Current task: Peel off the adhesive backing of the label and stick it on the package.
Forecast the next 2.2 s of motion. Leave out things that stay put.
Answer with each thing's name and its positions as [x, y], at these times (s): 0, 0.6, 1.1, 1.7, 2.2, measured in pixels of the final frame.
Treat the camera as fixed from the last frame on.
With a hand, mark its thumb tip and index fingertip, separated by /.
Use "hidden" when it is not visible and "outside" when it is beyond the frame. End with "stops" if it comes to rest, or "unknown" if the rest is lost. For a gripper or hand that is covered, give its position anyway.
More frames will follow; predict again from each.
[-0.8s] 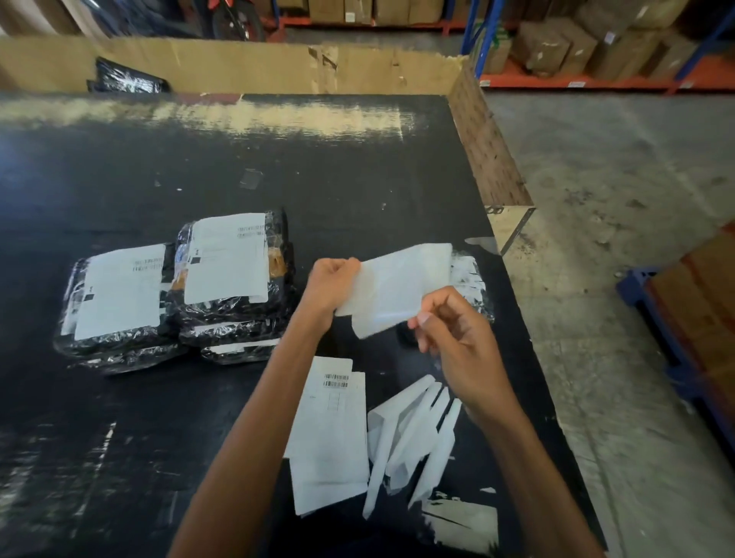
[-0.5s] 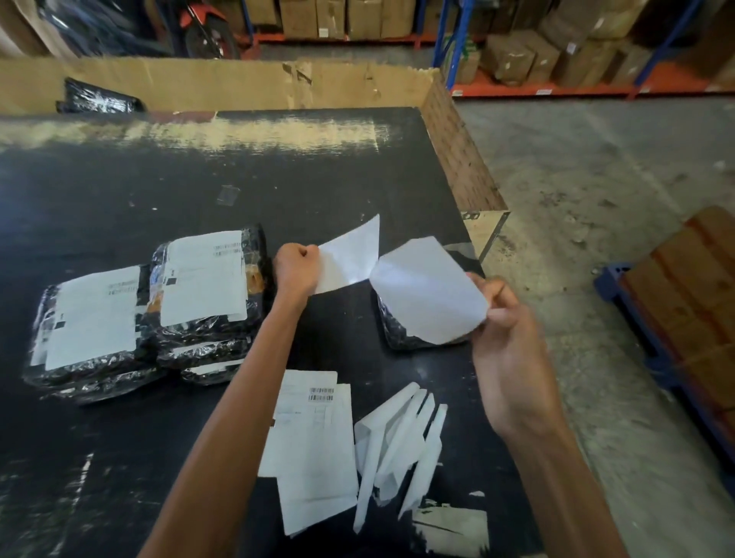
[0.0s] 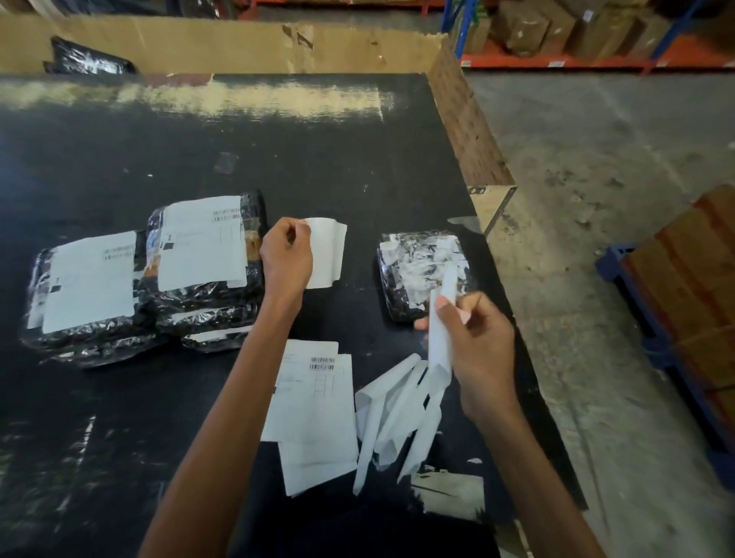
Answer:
white shipping label: [324, 252] [343, 279] [381, 267] [428, 239] [433, 262]
white label backing paper: [442, 326] [418, 340] stops
left hand: [299, 224]/[313, 233] [318, 258]/[330, 274] [386, 338]/[374, 304] [401, 240]/[396, 231] [409, 260]/[400, 247]
right hand: [441, 301]/[457, 324] [412, 307]/[395, 314] [395, 252]/[393, 244] [443, 223]/[440, 217] [443, 244]/[451, 232]

